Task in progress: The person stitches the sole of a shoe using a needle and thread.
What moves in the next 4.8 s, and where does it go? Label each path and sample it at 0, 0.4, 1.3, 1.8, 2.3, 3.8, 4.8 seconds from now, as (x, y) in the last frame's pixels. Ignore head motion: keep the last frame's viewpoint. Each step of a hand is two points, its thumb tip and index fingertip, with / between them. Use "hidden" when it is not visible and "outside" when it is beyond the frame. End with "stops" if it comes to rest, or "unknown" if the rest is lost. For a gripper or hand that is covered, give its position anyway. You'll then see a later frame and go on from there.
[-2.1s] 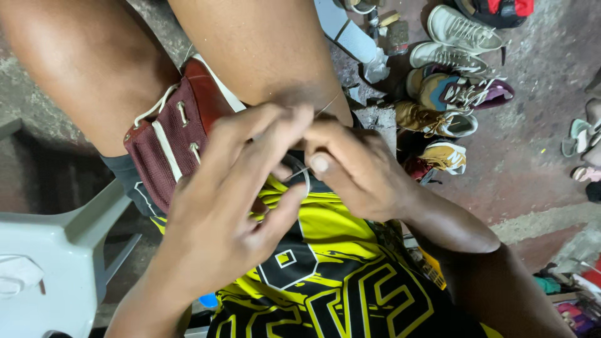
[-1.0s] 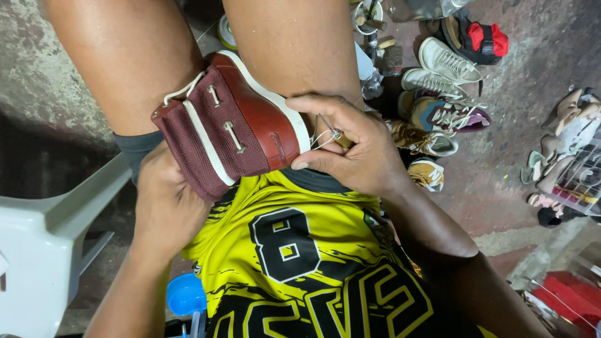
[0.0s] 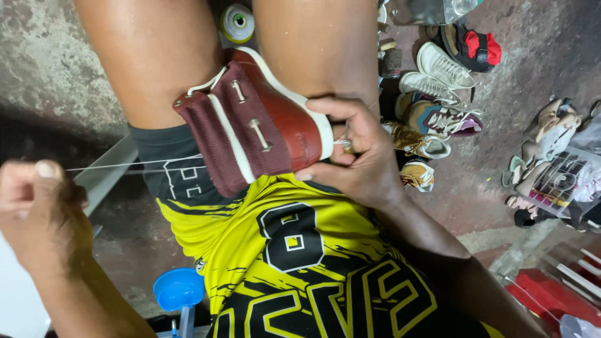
red and maroon boat shoe with white sole: (255, 118) (270, 121) (252, 118) (246, 123) (234, 143) (215, 113) (223, 110)
stitching awl with wooden handle: (347, 144) (353, 143) (357, 151) (345, 148) (380, 123) (415, 154) (283, 214)
white sewing thread: (136, 164) (209, 144) (317, 146) (319, 147) hidden (341, 104) (341, 104)
left hand: (50, 159)/(35, 184) (207, 164)/(196, 125) (242, 167)/(227, 115) (245, 163)/(207, 107) (227, 203)/(227, 167) (162, 193)/(175, 114) (181, 198)/(189, 116)
right hand: (301, 175)/(315, 108) (307, 171)/(323, 104) (325, 184)/(346, 86) (332, 168)/(334, 139) (382, 134)/(368, 150) (386, 147)/(370, 123) (318, 215)/(283, 198)

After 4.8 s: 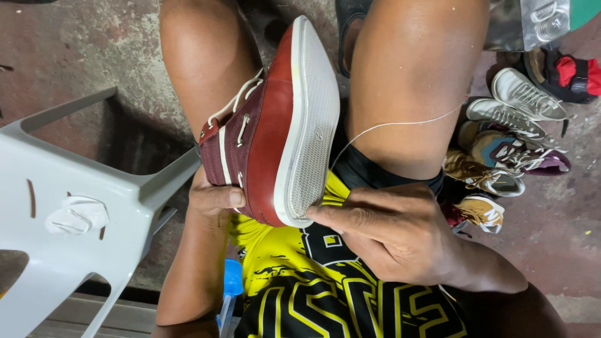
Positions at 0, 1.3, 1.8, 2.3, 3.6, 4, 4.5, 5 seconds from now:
red and maroon boat shoe with white sole: (277, 131) (285, 98) (268, 107) (320, 130) (302, 119) (297, 117) (299, 119) (305, 119)
stitching awl with wooden handle: (315, 219) hidden hidden (397, 172) (369, 168) (365, 166) (370, 166) (376, 165)
white sewing thread: (385, 125) (385, 125) (385, 125) (255, 178) (381, 113) (377, 113) stops
left hand: (238, 198)/(251, 133) (321, 189)/(314, 177) (296, 198)/(283, 174) (224, 196)/(209, 173) (293, 191)/(294, 160) (291, 191)/(293, 160) (293, 193)/(294, 160) (295, 187)/(296, 145)
right hand: (344, 223)/(315, 205) (360, 193)/(343, 168) (367, 183)/(370, 182) (402, 173)/(394, 168) (380, 180)/(378, 166) (378, 178)/(376, 166) (364, 178)/(376, 165) (361, 176)/(401, 164)

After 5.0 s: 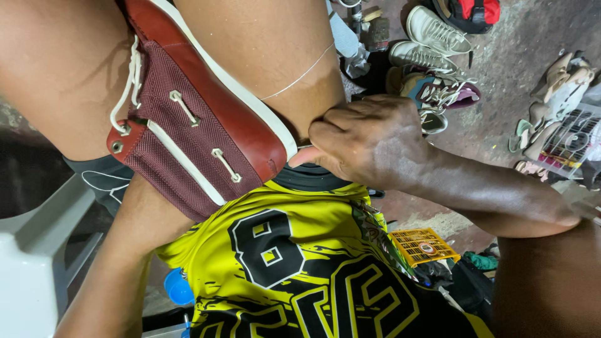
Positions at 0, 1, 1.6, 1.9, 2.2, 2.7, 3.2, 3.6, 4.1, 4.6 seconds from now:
red and maroon boat shoe with white sole: (200, 111) (200, 106) (188, 112) (169, 108) stops
stitching awl with wooden handle: (308, 146) (298, 142) (306, 148) hidden hidden hidden hidden (378, 149) hidden hidden
white sewing thread: (299, 79) (297, 60) (294, 148) (297, 151) (285, 160) (275, 156) (250, 152) (320, 162) (295, 100) (303, 109)
left hand: (224, 188)/(215, 138) (218, 182)/(207, 136) (210, 181)/(198, 139) (134, 204)/(128, 188) (239, 202)/(221, 174) (276, 164)/(284, 150) (222, 160)/(245, 132) (281, 189)/(302, 130) (288, 206)/(269, 100) (298, 192)/(272, 91)
right hand: (295, 162)/(335, 140) (305, 161)/(311, 137) (320, 153)/(344, 123) (340, 148)/(363, 127) (326, 169)/(356, 145) (305, 187)/(304, 180) (276, 168)/(284, 162) (348, 187)/(352, 191) (265, 171)/(271, 166) outside

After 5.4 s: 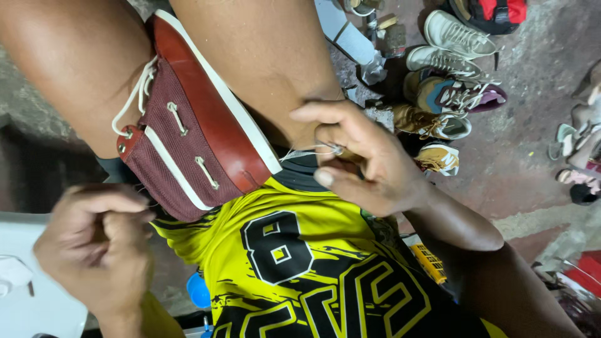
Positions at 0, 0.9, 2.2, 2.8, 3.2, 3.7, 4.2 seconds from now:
red and maroon boat shoe with white sole: (195, 124) (222, 107) (217, 111) (214, 114) (201, 126) (204, 124) (221, 144)
stitching awl with wooden handle: (340, 150) (322, 134) (324, 144) (300, 134) (287, 141) (368, 126) (330, 139)
white sewing thread: (302, 152) (313, 136) (310, 140) (305, 148) (291, 156) (314, 146) (123, 148)
left hand: (122, 196)/(136, 189) (226, 163)/(223, 136) (231, 178)/(234, 142) (230, 182)/(208, 134) (225, 180)/(199, 129) (219, 187)/(207, 145) (224, 176)/(204, 137)
right hand: (321, 175)/(304, 115) (284, 166)/(286, 101) (283, 173)/(280, 105) (284, 208)/(284, 104) (269, 194)/(262, 117) (337, 138)/(348, 144) (316, 154)/(322, 170)

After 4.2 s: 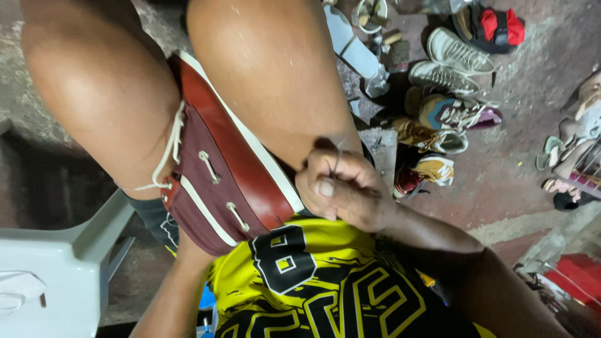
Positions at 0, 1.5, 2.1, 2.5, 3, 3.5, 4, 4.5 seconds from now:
red and maroon boat shoe with white sole: (225, 164) (265, 116) (241, 113) (233, 127) (210, 138) (197, 127) (231, 167) (233, 173)
stitching awl with wooden handle: (334, 171) hidden hidden hidden (277, 121) (383, 200) (259, 274) (258, 277)
white sewing thread: (141, 188) (205, 266) (286, 225) (281, 206) (374, 130) stops
left hand: (230, 196)/(209, 158) (183, 311)/(165, 291) (206, 262)/(186, 251) (213, 248)/(159, 238) (245, 207)/(217, 159) (160, 220)/(158, 150) (170, 242)/(166, 172) (178, 240)/(178, 174)
right hand: (322, 187)/(328, 199) (358, 158)/(332, 147) (321, 126)/(300, 123) (308, 124)/(274, 129) (282, 135)/(254, 90) (362, 196)/(350, 177) (284, 265)/(251, 263) (286, 266)/(252, 271)

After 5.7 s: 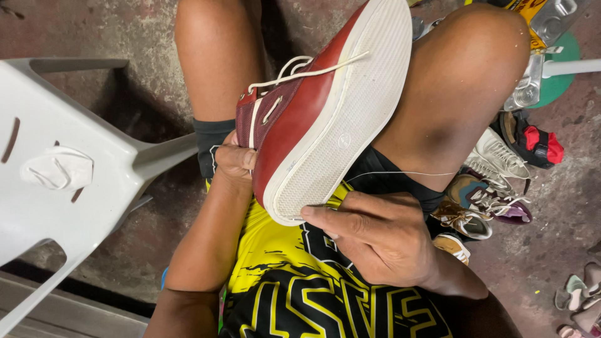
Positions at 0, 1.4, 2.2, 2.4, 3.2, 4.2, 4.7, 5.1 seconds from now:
red and maroon boat shoe with white sole: (324, 117) (310, 100) (311, 123) (313, 125) (337, 124) (332, 119) (306, 125) (300, 123)
stitching awl with wooden handle: (305, 220) (360, 167) hidden hidden hidden (398, 170) (389, 165) (383, 165)
white sewing thread: (399, 173) (399, 173) (399, 173) (399, 173) (314, 186) hidden hidden (382, 173)
left hand: (252, 157)/(274, 117) (324, 186)/(313, 123) (311, 191)/(342, 183) (310, 192)/(340, 184) (303, 162)/(294, 155) (301, 164)/(303, 171) (300, 179)/(307, 143) (294, 177)/(302, 139)
right hand: (337, 224)/(310, 207) (387, 177)/(366, 160) (374, 180)/(362, 169) (367, 183)/(360, 169) (402, 172)/(403, 170) (407, 173)/(401, 171) (395, 173)/(396, 166) (394, 173)/(391, 163)

